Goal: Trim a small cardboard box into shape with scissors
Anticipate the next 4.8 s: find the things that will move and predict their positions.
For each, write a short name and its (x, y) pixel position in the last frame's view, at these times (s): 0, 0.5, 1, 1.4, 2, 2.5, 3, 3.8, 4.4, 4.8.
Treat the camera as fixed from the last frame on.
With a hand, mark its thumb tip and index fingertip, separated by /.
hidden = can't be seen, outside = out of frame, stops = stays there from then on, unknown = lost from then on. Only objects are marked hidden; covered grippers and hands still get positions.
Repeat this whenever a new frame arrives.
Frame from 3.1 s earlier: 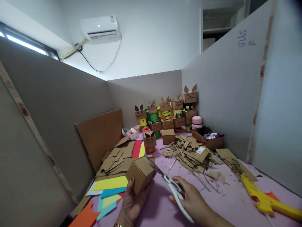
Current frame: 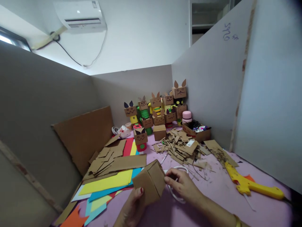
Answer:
small brown cardboard box: (150, 182) (152, 184) (158, 189) (159, 189) (154, 187) (155, 188) stops
left hand: (143, 189)/(149, 177) (146, 189)/(152, 173) (152, 197)/(157, 175) (153, 197)/(157, 176) (146, 190)/(152, 184) (147, 190)/(154, 185) (149, 190)/(154, 183) (151, 190)/(154, 179) stops
right hand: (165, 177)/(165, 181) (167, 176)/(170, 186) (169, 171)/(171, 180) (171, 173)/(171, 181) (170, 177)/(166, 178) (171, 177)/(168, 183) (170, 177)/(166, 179) (171, 177)/(169, 182) (170, 176)/(165, 179) (169, 179)/(168, 185)

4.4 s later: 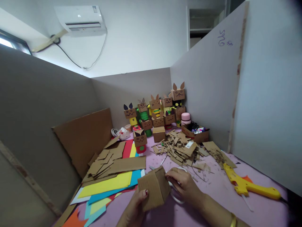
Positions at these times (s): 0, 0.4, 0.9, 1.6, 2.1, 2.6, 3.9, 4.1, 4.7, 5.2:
small brown cardboard box: (154, 189) (155, 191) (155, 190) (155, 191) (156, 190) (154, 188) (154, 191) (155, 191) (147, 181) (156, 188)
left hand: (148, 190)/(153, 180) (149, 192)/(154, 182) (151, 192)/(154, 178) (150, 191)/(155, 184) (149, 189)/(153, 180) (147, 188)/(151, 177) (150, 190)/(153, 178) (150, 188)/(152, 175) (141, 181)/(143, 172) (153, 190)/(150, 171)
right hand: (169, 178)/(165, 180) (168, 180)/(168, 186) (169, 180)/(169, 185) (169, 181)/(168, 185) (169, 178)/(169, 183) (169, 177)/(164, 177) (169, 182)/(168, 187) (169, 181)/(168, 186) (168, 178)/(170, 185) (169, 177)/(166, 177)

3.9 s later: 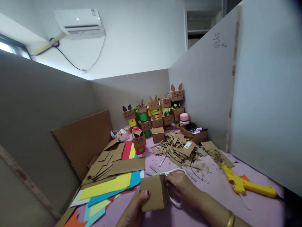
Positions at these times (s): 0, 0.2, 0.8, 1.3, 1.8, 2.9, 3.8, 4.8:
small brown cardboard box: (153, 192) (154, 192) (146, 182) (155, 188) (158, 190) (158, 189) (157, 188) (141, 180)
left hand: (149, 191)/(152, 179) (149, 189)/(151, 176) (140, 182)/(142, 173) (151, 191)/(149, 172) (154, 192)/(152, 174) (156, 193)/(148, 171) (153, 190)/(150, 173) (138, 179)/(139, 172)
right hand: (167, 183)/(167, 188) (168, 182)/(167, 187) (167, 179)/(169, 185) (167, 177)/(164, 178) (169, 178)/(166, 181) (171, 176)/(165, 177) (169, 174)/(167, 179) (166, 181)/(164, 185)

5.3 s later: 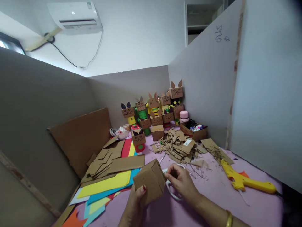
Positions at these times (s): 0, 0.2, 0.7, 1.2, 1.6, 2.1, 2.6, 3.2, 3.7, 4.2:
small brown cardboard box: (150, 182) (151, 184) (149, 182) (154, 185) (159, 186) (159, 184) (157, 187) stops
left hand: (144, 184)/(145, 171) (142, 184)/(148, 177) (137, 181)/(142, 172) (139, 183)/(150, 179) (150, 179)/(151, 171) (155, 197)/(156, 188) (156, 194)/(159, 193) (153, 198)/(158, 195) (153, 196)/(157, 193) (154, 194)/(156, 194)
right hand: (166, 173)/(169, 177) (166, 169)/(169, 175) (168, 165)/(171, 173) (166, 172)/(157, 174) (171, 178)/(154, 177) (165, 176)/(155, 175) (163, 179)/(152, 177) (161, 181)/(149, 184) (161, 179)/(151, 180) (160, 178)/(149, 182)

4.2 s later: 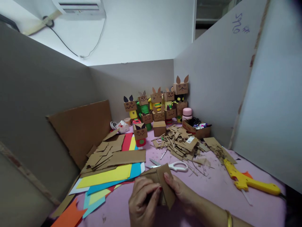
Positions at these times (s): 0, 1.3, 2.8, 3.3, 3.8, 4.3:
small brown cardboard box: (161, 184) (166, 170) (172, 163) (163, 175) (162, 177) (161, 180)
left hand: (157, 188)/(159, 189) (156, 182)/(158, 184) (181, 218)/(186, 223) (165, 199)/(167, 185) (167, 199)/(169, 189) (168, 201)/(168, 193)
right hand: (163, 173)/(152, 176) (168, 171)/(167, 155) (180, 153)/(162, 164) (173, 162)/(156, 172) (171, 165)/(156, 165) (170, 166)/(154, 169)

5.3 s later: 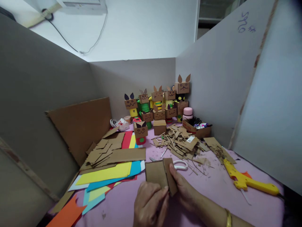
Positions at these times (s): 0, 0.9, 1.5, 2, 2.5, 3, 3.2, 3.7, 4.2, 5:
small brown cardboard box: (161, 177) (160, 177) (162, 178) (162, 178) (166, 176) (174, 171) (174, 175) (172, 171) (172, 165) (165, 181)
left hand: (162, 195)/(168, 190) (164, 193)/(167, 190) (159, 193)/(166, 194) (159, 192)/(165, 195) (160, 189)/(163, 194) (146, 172)/(143, 172) (147, 172)/(146, 169) (148, 172)/(149, 170) (149, 172)/(147, 182) (154, 183)/(162, 177)
right hand: (169, 164)/(154, 170) (167, 165)/(156, 170) (169, 167)/(158, 166) (167, 167)/(157, 169) (169, 169)/(162, 169) (177, 165)/(158, 176) (175, 169)/(156, 183) (176, 167)/(158, 179) (173, 159)/(161, 172) (163, 169)/(153, 183)

